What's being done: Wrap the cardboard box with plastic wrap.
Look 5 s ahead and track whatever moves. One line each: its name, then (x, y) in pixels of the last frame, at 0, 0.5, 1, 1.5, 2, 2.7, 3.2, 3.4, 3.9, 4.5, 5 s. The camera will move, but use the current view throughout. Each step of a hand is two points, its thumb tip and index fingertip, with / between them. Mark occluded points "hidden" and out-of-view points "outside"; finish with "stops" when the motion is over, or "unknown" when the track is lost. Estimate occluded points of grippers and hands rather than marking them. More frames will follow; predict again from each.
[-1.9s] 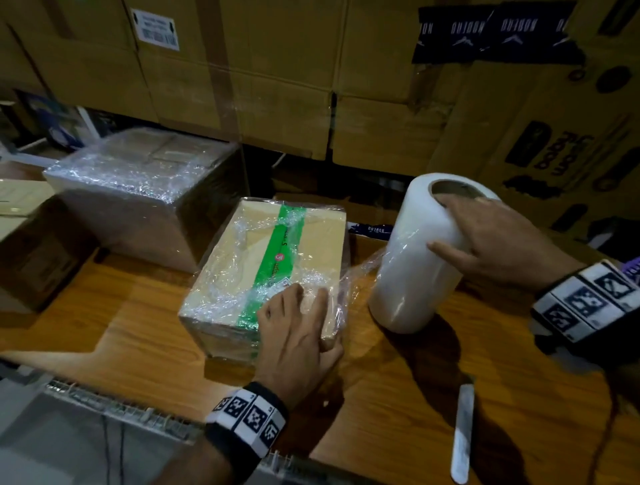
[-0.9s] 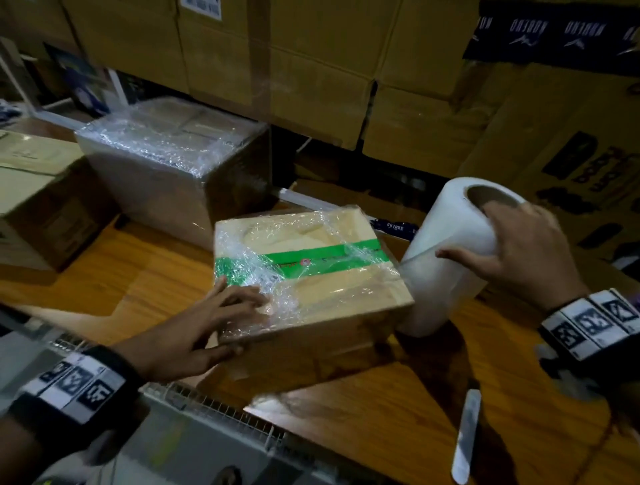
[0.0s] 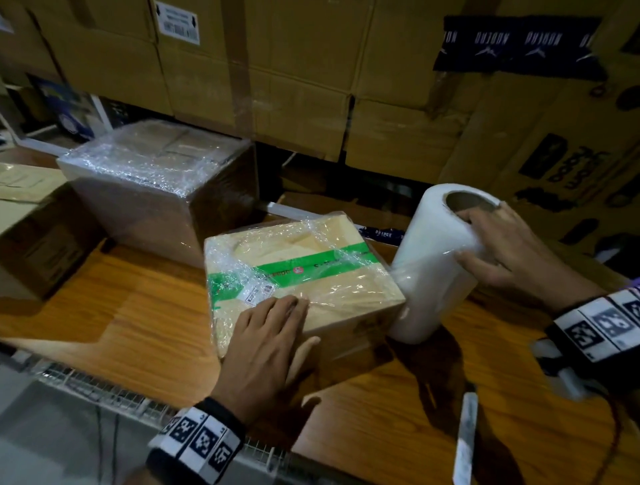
cardboard box with green tape: (302, 290) (277, 292) (277, 290) (250, 297) (248, 297) (283, 303) (309, 294) (305, 288) (304, 284) (295, 288) (297, 284)
left hand: (310, 336)/(301, 304) (281, 318)/(270, 315) (338, 319)/(309, 313) (313, 328)/(288, 315) (364, 318)/(330, 289) (340, 416)/(335, 363) (309, 385)/(301, 358) (321, 318)/(294, 331) (337, 353)/(318, 319) (291, 359)/(282, 325) (399, 343)/(339, 300)
right hand: (450, 247)/(454, 222) (415, 239)/(451, 216) (408, 238)/(448, 222) (403, 242)/(447, 217) (433, 241)/(447, 205) (431, 256)/(447, 215) (439, 254)/(474, 241) (441, 233)/(481, 240) (456, 251)/(473, 226) (420, 254)/(473, 227) (459, 257)/(469, 229)

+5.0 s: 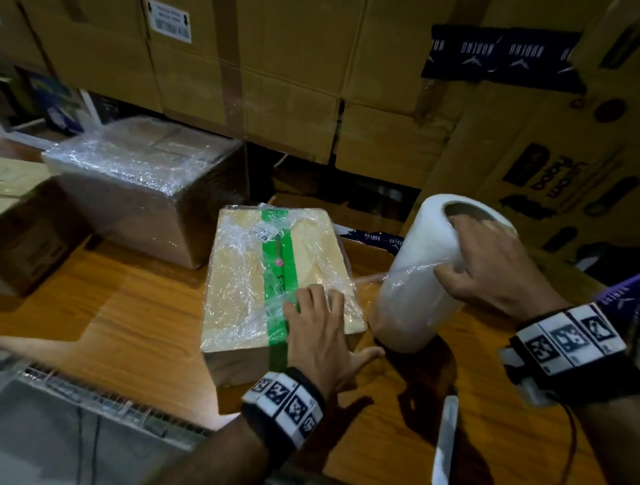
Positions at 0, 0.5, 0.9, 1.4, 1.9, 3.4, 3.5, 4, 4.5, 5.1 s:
cardboard box with green tape: (281, 285) (277, 291) (280, 285) (280, 290) (290, 299) (284, 293) (284, 292) (273, 297) (276, 291) (268, 293)
roll of plastic wrap: (428, 273) (428, 273) (419, 269) (425, 265) (427, 270) (425, 269) (426, 269) (426, 271) (431, 275) (442, 281)
left hand: (381, 346)/(323, 302) (357, 359)/(316, 342) (298, 367)/(292, 332) (256, 369)/(267, 330) (274, 321)/(254, 325) (281, 306)/(266, 310) (293, 310)/(289, 296) (298, 339)/(299, 308) (360, 336)/(308, 282) (384, 314)/(311, 292)
right hand: (439, 261)/(451, 234) (409, 255)/(442, 227) (395, 254)/(433, 218) (418, 253)/(451, 233) (405, 256)/(452, 220) (409, 236)/(452, 214) (411, 236)/(453, 211) (420, 249)/(454, 243) (428, 252)/(449, 222) (438, 254)/(457, 218)

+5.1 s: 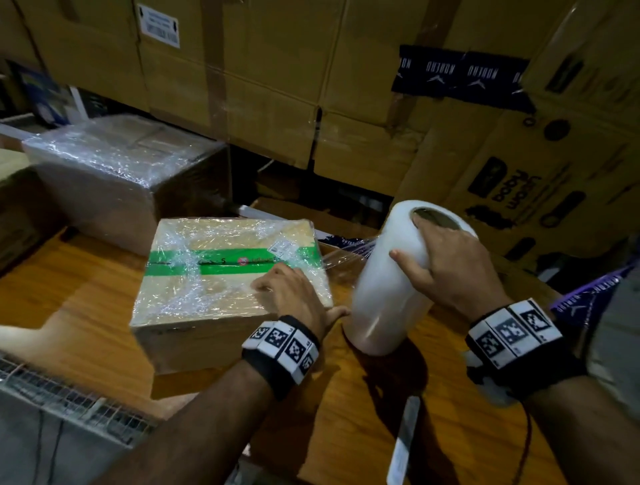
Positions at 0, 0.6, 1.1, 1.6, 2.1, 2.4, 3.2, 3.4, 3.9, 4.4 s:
cardboard box with green tape: (235, 285) (255, 292) (247, 292) (263, 292) (263, 294) (266, 291) (256, 292) (239, 280) (240, 275) (249, 279)
left hand: (347, 310)/(278, 286) (307, 367)/(272, 319) (283, 373)/(258, 331) (227, 362)/(240, 308) (248, 317)/(245, 303) (246, 332)/(255, 319) (243, 359)/(240, 334) (229, 339)/(217, 318) (331, 324)/(288, 287) (305, 349)/(283, 324)
right hand: (395, 251)/(417, 220) (390, 264)/(420, 240) (388, 270)/(438, 247) (388, 262)/(430, 255) (388, 257)/(432, 255) (387, 263)/(430, 242) (387, 248)/(423, 244) (369, 249)/(425, 236) (403, 267)/(420, 240) (385, 258)/(418, 242)

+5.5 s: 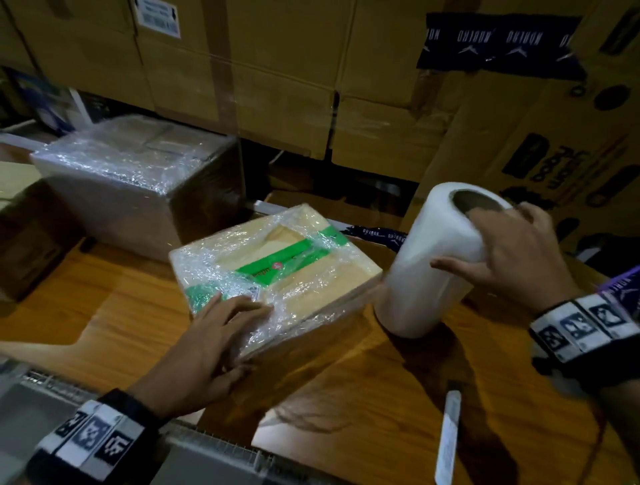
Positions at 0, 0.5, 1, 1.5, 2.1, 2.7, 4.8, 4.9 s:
cardboard box with green tape: (277, 284) (282, 292) (286, 292) (286, 294) (283, 291) (263, 283) hidden (256, 264)
roll of plastic wrap: (435, 260) (432, 263) (435, 266) (436, 267) (432, 265) (426, 262) (424, 274) (423, 273)
left hand: (257, 368)/(271, 305) (255, 325)/(245, 320) (269, 308)/(241, 298) (268, 317)/(265, 303) (264, 318)/(261, 310) (338, 316)/(313, 287) unknown
right hand: (434, 254)/(466, 228) (419, 257)/(458, 235) (413, 241)/(457, 234) (429, 255)/(453, 220) (430, 242)/(456, 220) (439, 245)/(453, 214) (398, 250)/(448, 233) (401, 252)/(444, 227)

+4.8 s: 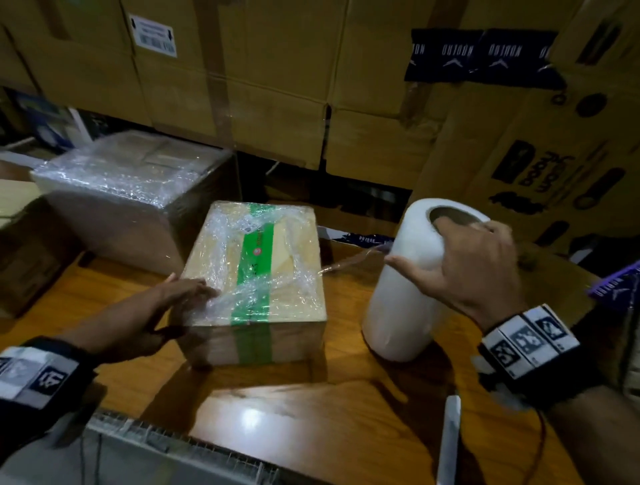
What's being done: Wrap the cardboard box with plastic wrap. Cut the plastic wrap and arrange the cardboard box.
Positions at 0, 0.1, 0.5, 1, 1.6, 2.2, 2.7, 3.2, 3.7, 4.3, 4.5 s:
cardboard box with green tape: hidden (253, 275) (254, 274) (248, 273) (232, 278) (222, 270) stops
white utility knife: (450, 440) (450, 440) (450, 440) (450, 440) (450, 440) (450, 440) (455, 435) (437, 410) (416, 301) (388, 287) (380, 294)
right hand: (391, 256)/(439, 239) (394, 259)/(436, 233) (395, 242)/(436, 235) (394, 254)/(429, 229) (394, 248)/(429, 224) (374, 250)/(428, 233) (432, 410)/(455, 400) (429, 417)/(435, 416) (392, 307)/(388, 312) (368, 298)/(371, 300) (360, 308)/(363, 304)

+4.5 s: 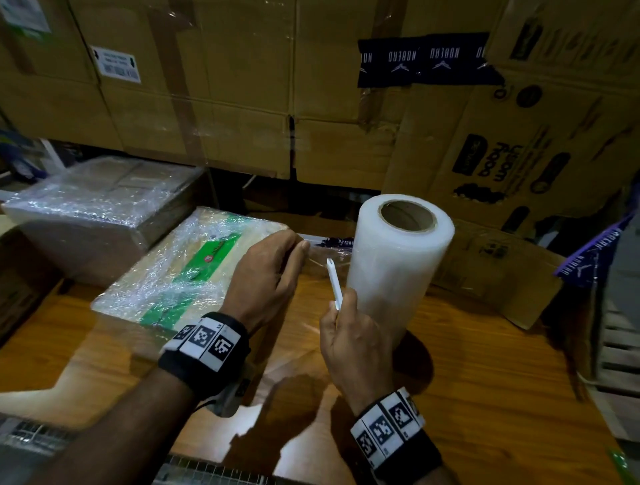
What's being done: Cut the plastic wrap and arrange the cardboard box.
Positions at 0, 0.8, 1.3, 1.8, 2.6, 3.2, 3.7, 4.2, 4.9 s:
white utility knife: (336, 287) (327, 329) (338, 352) (313, 274) (315, 318) (318, 320) (321, 340) (322, 364) (322, 384)
left hand: (304, 241)/(295, 261) (292, 239)/(290, 251) (277, 234)/(273, 249) (277, 238)/(271, 256) (276, 243)/(273, 255) (254, 247)/(255, 262) (246, 232)/(250, 245) (282, 300)/(268, 269) (249, 289)/(245, 295)
right hand: (328, 306)/(332, 302) (320, 344)/(325, 348) (332, 367)/(337, 371) (312, 294)/(313, 301) (313, 337)/(315, 340) (315, 342)/(316, 346) (321, 355)/(324, 362) (318, 379)/(324, 386) (323, 397)/(326, 398)

